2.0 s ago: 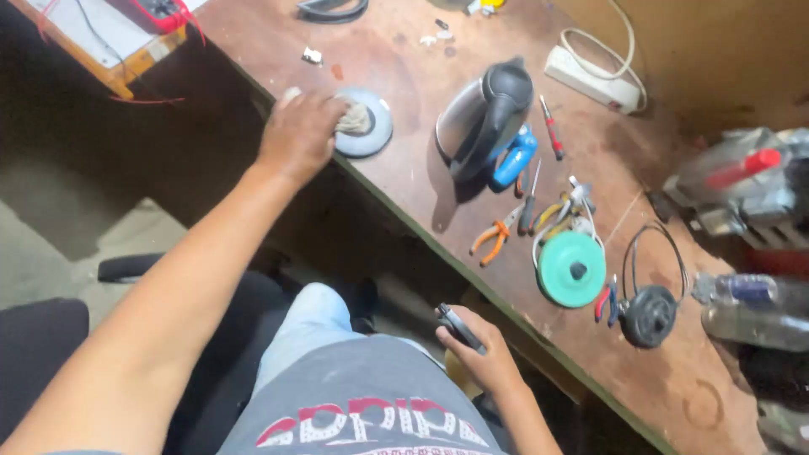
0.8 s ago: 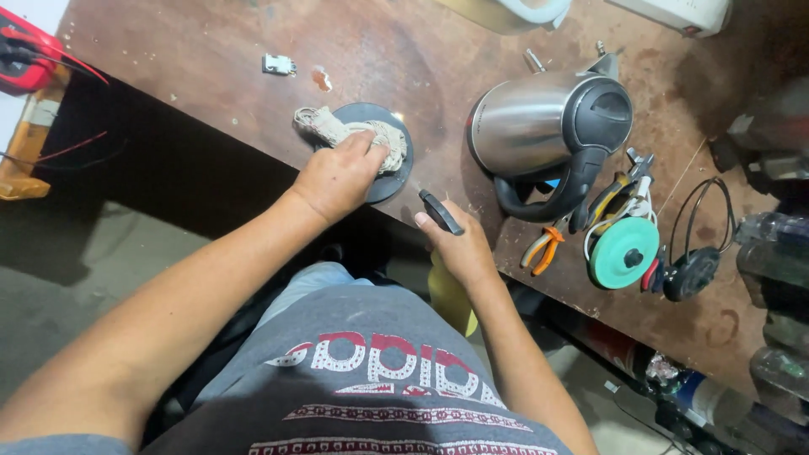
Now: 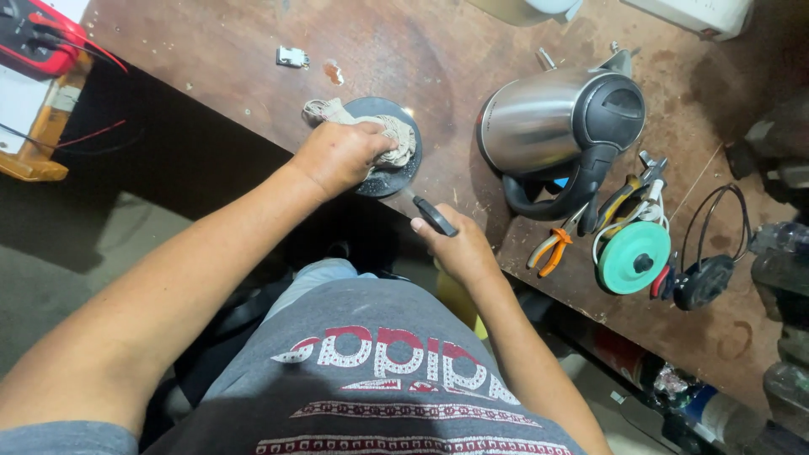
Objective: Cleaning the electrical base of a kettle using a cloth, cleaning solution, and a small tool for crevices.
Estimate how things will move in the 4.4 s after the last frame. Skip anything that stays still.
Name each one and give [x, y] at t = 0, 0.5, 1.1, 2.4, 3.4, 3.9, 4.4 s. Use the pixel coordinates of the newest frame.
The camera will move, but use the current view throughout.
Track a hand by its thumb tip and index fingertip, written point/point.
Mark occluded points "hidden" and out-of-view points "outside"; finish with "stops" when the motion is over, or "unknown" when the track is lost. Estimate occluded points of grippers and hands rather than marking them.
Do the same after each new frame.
beige cleaning rag: [373, 134] [371, 128] [358, 126] [373, 130] [373, 128] [373, 126] [381, 218]
yellow spray bottle with black nozzle: [455, 284] [461, 241] [455, 226] [438, 261] [787, 393] [748, 364] [750, 361]
right hand: [412, 223]/[422, 226] [420, 162]/[434, 171] [393, 144]/[411, 154] [418, 246]/[421, 240] outside [783, 377]/[751, 391] [525, 294]/[514, 269]

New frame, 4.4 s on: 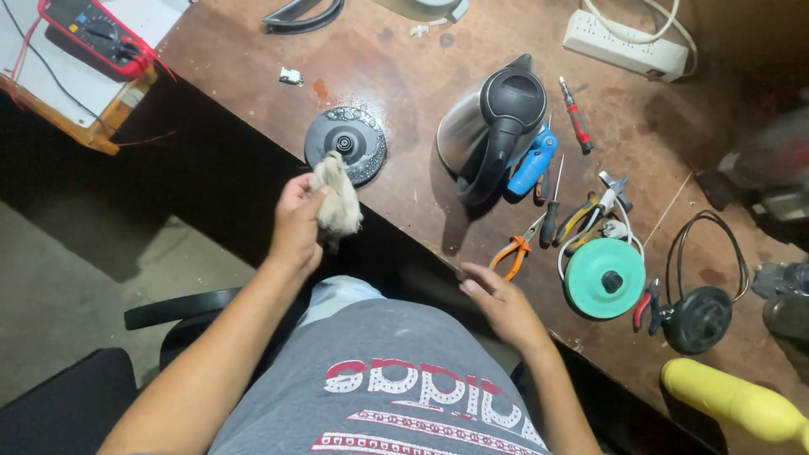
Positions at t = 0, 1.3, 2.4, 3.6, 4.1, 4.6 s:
beige cleaning rag: [336, 197] [389, 156] [361, 121] [379, 125] [344, 173] [371, 170]
left hand: [326, 186]/[319, 175] [336, 157]/[344, 117] [335, 156]/[325, 99] [333, 148]/[344, 113] stops
right hand: [466, 282]/[461, 262] [382, 164]/[391, 158] [365, 137]/[361, 128] [376, 141]/[377, 126] [346, 190]/[339, 171] [361, 186]/[367, 173]

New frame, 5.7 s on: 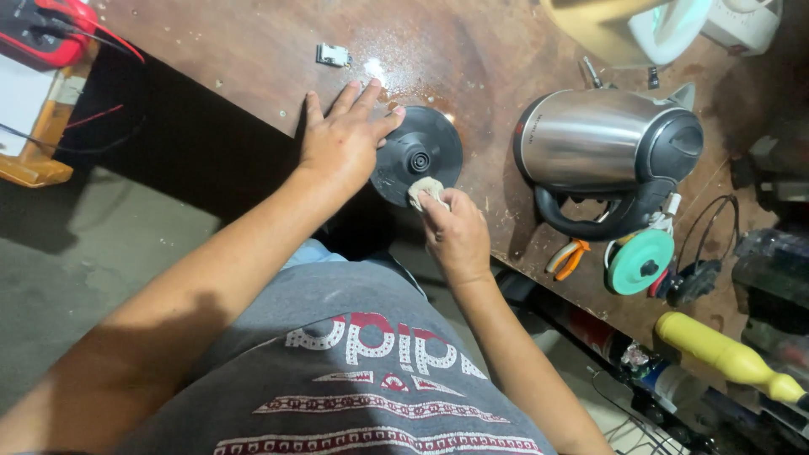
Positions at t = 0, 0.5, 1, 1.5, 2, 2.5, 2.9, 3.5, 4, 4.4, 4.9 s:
beige cleaning rag: [426, 193] [421, 200] [401, 196] [449, 177] [457, 156] [454, 183] [427, 207] [477, 183] [469, 180] [405, 208] [397, 144]
left hand: [378, 140]/[403, 115] [377, 143]/[404, 115] [377, 143]/[403, 115] [373, 145]/[406, 118] [373, 145]/[401, 112] [376, 144]/[402, 115] [380, 143]/[404, 114] [383, 142]/[404, 114] [391, 147]/[401, 111] [426, 226]/[419, 169] [395, 180]/[397, 165]
right hand: [423, 213]/[422, 196] [422, 217]/[415, 202] [404, 217]/[396, 196] [441, 195]/[445, 181] [451, 173]/[452, 157] [451, 199]/[452, 183] [426, 225]/[426, 208] [476, 191]/[478, 176] [468, 190]/[466, 179] [430, 198]/[415, 180] [421, 201]/[437, 150]

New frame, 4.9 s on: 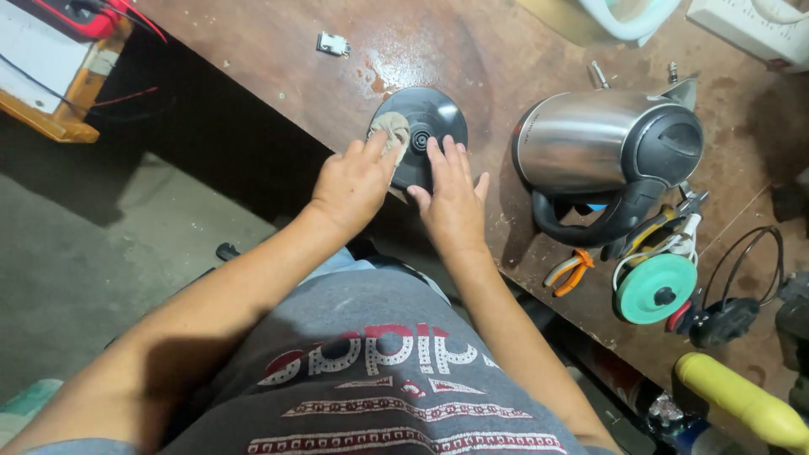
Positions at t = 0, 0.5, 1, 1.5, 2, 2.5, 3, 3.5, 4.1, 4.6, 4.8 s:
round black kettle base: [418, 136] [418, 136] [421, 137] [422, 139] [419, 138] [419, 133] [419, 135] [420, 133] [401, 151] stops
beige cleaning rag: [391, 133] [376, 154] [406, 90] [422, 100] [398, 160] [403, 173] [388, 177] [357, 174] [358, 205] [351, 210] [333, 217]
left hand: [387, 169]/[389, 154] [363, 141]/[373, 109] [394, 112]/[415, 89] [417, 111]/[421, 104] [390, 176]/[394, 168] [390, 186]/[395, 181] [380, 187]/[380, 184] [354, 185]/[348, 184] [374, 199]/[356, 180] [364, 205]/[357, 197] [341, 215]/[336, 208]
right hand: [413, 193]/[430, 142] [411, 188]/[429, 138] [413, 193]/[431, 141] [414, 192]/[432, 142] [413, 191]/[430, 140] [415, 188]/[430, 136] [412, 189]/[430, 137] [413, 188]/[432, 135] [403, 203]/[413, 152] stops

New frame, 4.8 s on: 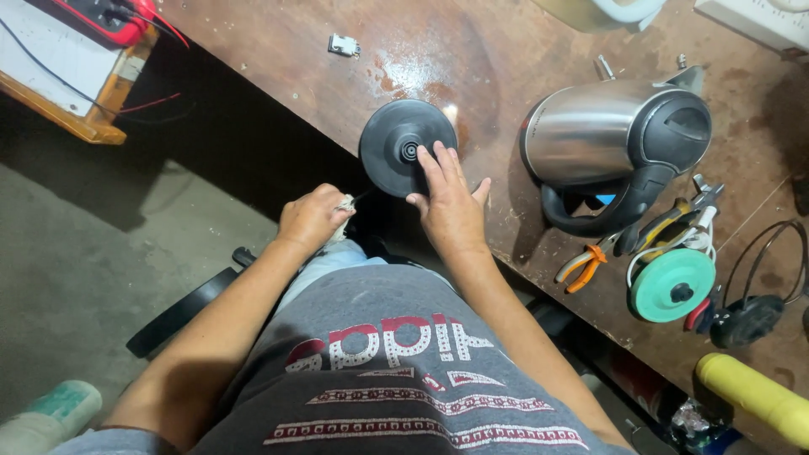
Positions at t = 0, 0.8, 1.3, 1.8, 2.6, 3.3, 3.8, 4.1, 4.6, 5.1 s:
round black kettle base: [408, 149] [406, 149] [406, 147] [405, 148] [347, 157] [303, 177] [299, 181] [299, 185] [369, 147] [375, 143]
beige cleaning rag: [343, 215] [278, 236] [390, 184] [448, 213] [453, 140] [384, 75] [364, 90] [425, 177] [445, 212] [365, 99]
left hand: [350, 213]/[346, 206] [285, 214]/[275, 208] [391, 162]/[401, 151] [408, 183]/[406, 160] [331, 188]/[329, 181] [291, 208]/[291, 204] [286, 211]/[286, 207] [282, 213]/[283, 208] [348, 165]/[346, 169] [359, 153]/[345, 164]
right hand: [412, 199]/[420, 150] [412, 201]/[422, 151] [399, 197]/[410, 163] [455, 199]/[451, 182] [451, 157]/[462, 133] [385, 83]/[382, 48] [372, 122]/[350, 95] [436, 180]/[420, 165] [450, 212]/[448, 195] [373, 111]/[364, 105]

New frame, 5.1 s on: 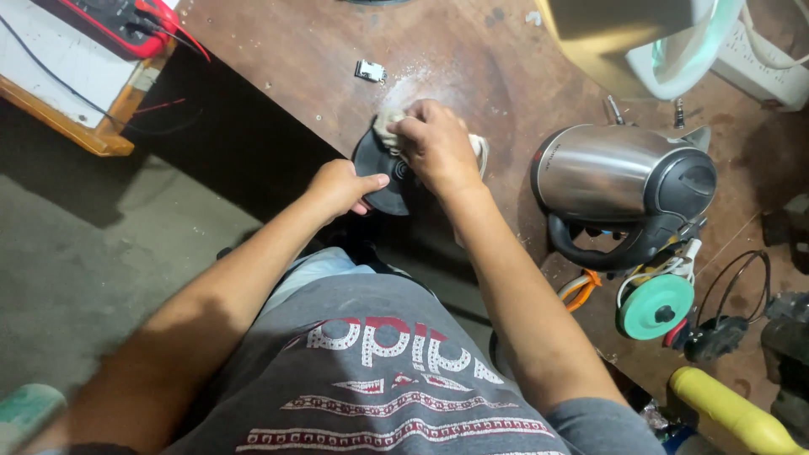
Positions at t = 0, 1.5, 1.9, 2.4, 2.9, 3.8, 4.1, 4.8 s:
round black kettle base: [398, 168] [417, 200] [421, 204] [441, 181] [396, 174] [406, 190] [408, 202] [415, 221]
beige cleaning rag: [394, 128] [457, 195] [460, 199] [439, 227] [436, 197] [426, 221] [445, 188] [443, 158]
left hand: [384, 179]/[367, 187] [400, 210]/[399, 207] [407, 213]/[404, 212] [430, 226]/[422, 182] [366, 145]/[390, 155] [387, 165]/[402, 184] [387, 168]/[402, 185] [411, 185]/[427, 204]
right hand: [401, 139]/[393, 133] [454, 196]/[458, 180] [456, 195]/[457, 179] [442, 195]/[445, 173] [432, 204]/[439, 198] [408, 249]/[419, 229] [431, 207]/[435, 189] [453, 194]/[471, 153]

